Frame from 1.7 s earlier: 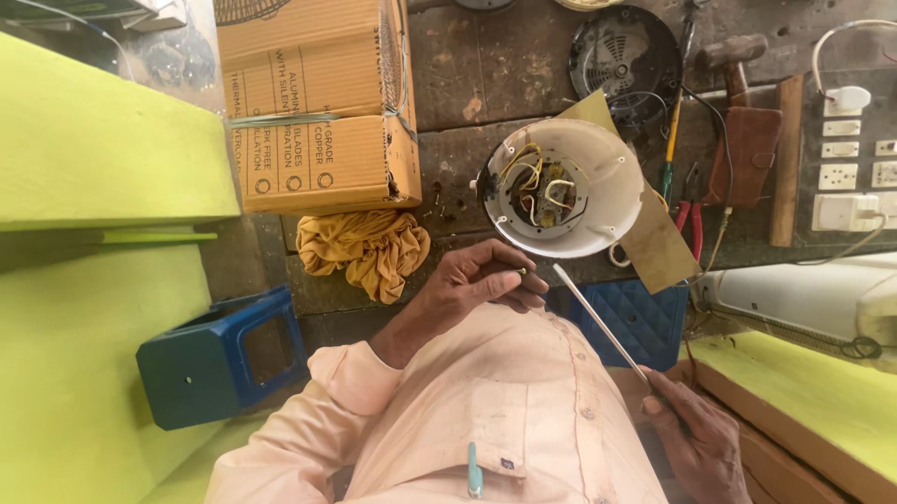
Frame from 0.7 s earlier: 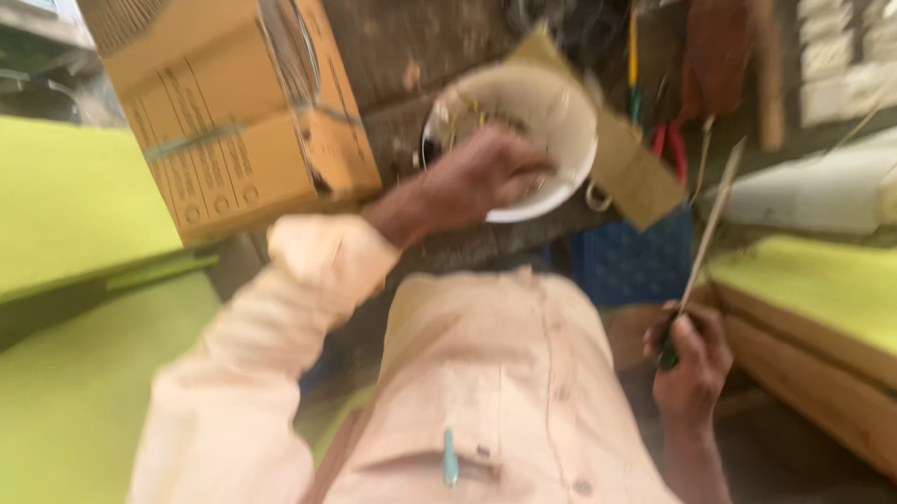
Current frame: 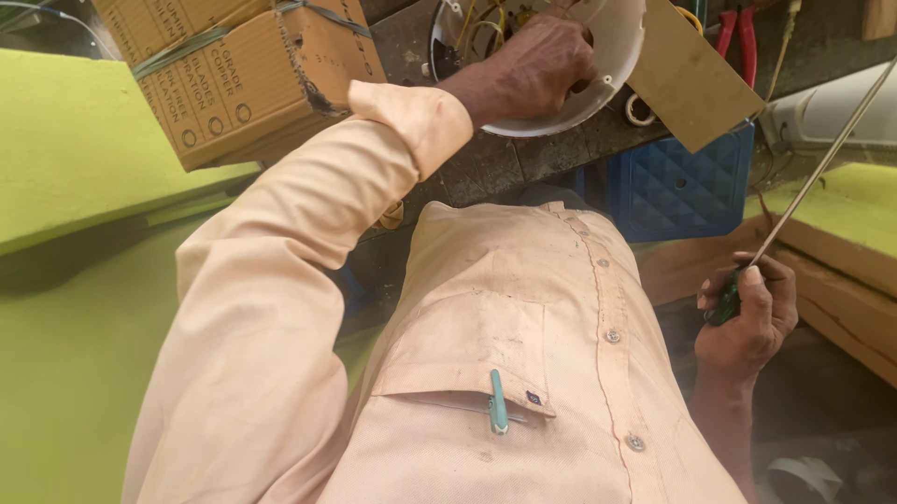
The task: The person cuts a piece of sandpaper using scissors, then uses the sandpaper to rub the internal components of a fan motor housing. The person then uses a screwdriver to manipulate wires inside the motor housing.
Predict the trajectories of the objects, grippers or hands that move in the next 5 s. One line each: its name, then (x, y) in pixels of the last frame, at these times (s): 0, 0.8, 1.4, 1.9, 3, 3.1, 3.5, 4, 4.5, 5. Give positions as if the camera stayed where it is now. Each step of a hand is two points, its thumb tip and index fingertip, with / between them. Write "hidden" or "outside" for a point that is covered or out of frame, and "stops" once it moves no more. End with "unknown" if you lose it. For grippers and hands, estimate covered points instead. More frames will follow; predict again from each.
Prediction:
long screwdriver with green handle: (792, 207) (781, 206) (784, 202) (787, 192) (762, 144) (753, 144) (748, 159) stops
left hand: (588, 74)/(560, 94) (570, 61)/(577, 68) (574, 64)/(578, 79) (590, 77)/(589, 82) (612, 97)/(593, 99) (598, 93)/(597, 94) (610, 93)/(616, 86) (600, 95)/(599, 88) (600, 100)/(607, 91) (601, 100)/(599, 98)
right hand: (754, 274)/(740, 266) (748, 267)/(734, 262) (752, 268)/(738, 260) (760, 259)/(745, 248) (751, 187)/(744, 182) (749, 188)/(740, 183) (742, 202)/(731, 194) (741, 211)/(724, 201) stops

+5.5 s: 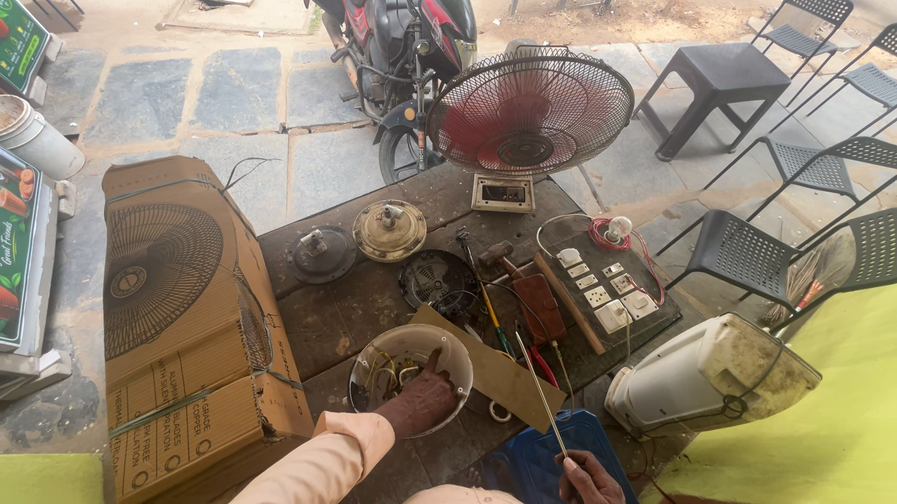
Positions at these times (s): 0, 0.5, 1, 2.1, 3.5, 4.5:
long screwdriver with green handle: (552, 423) (550, 409) (517, 421) (447, 399) stops
left hand: (446, 398)/(452, 394) (448, 400)/(449, 399) (414, 427)/(428, 377) (420, 420)/(415, 414) stops
right hand: (573, 458)/(562, 457) (580, 457)/(573, 438) (545, 434)/(554, 429) (461, 401)/(464, 390) (450, 400)/(457, 394) (447, 402)/(452, 395)

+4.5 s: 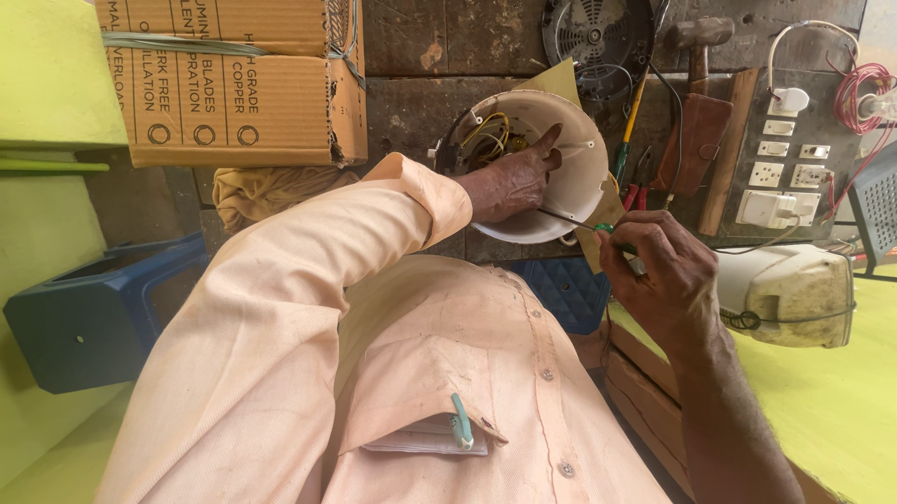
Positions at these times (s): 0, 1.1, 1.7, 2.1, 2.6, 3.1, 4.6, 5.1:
long screwdriver with green handle: (594, 228) (575, 223) (577, 242) (576, 232) (581, 224) stops
right hand: (597, 234)/(619, 239) (569, 236)/(588, 222) (582, 261)/(600, 260) (572, 244)/(591, 240) (576, 234)/(598, 220) (573, 224)/(599, 208) (576, 236)/(602, 228) (576, 228)/(601, 222)

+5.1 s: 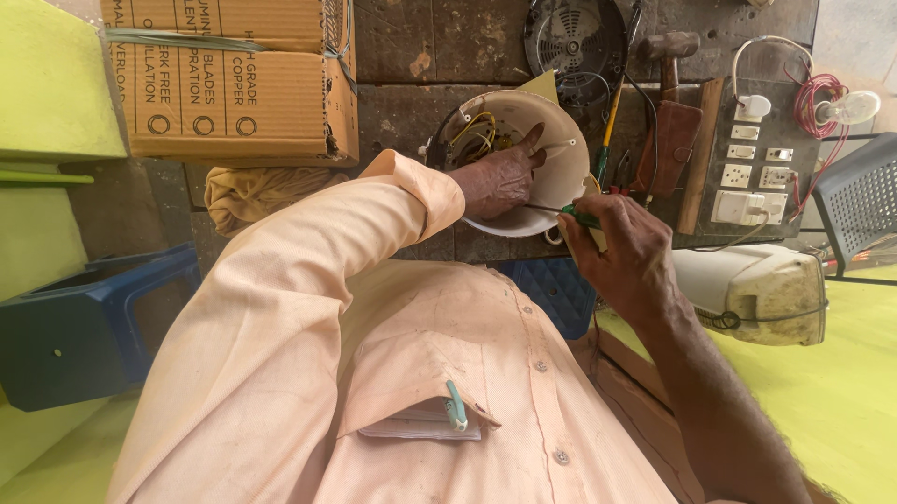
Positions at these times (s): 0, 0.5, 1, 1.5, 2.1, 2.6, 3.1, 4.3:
left hand: (498, 197)/(491, 186) (497, 196)/(493, 187) (498, 194)/(493, 187) (499, 193)/(491, 187) (497, 192)/(493, 186) (498, 189)/(491, 182) (496, 191)/(490, 183) (493, 186)/(528, 171)
right hand: (561, 218)/(584, 210) (560, 221)/(583, 185) (551, 217)/(581, 192) stops

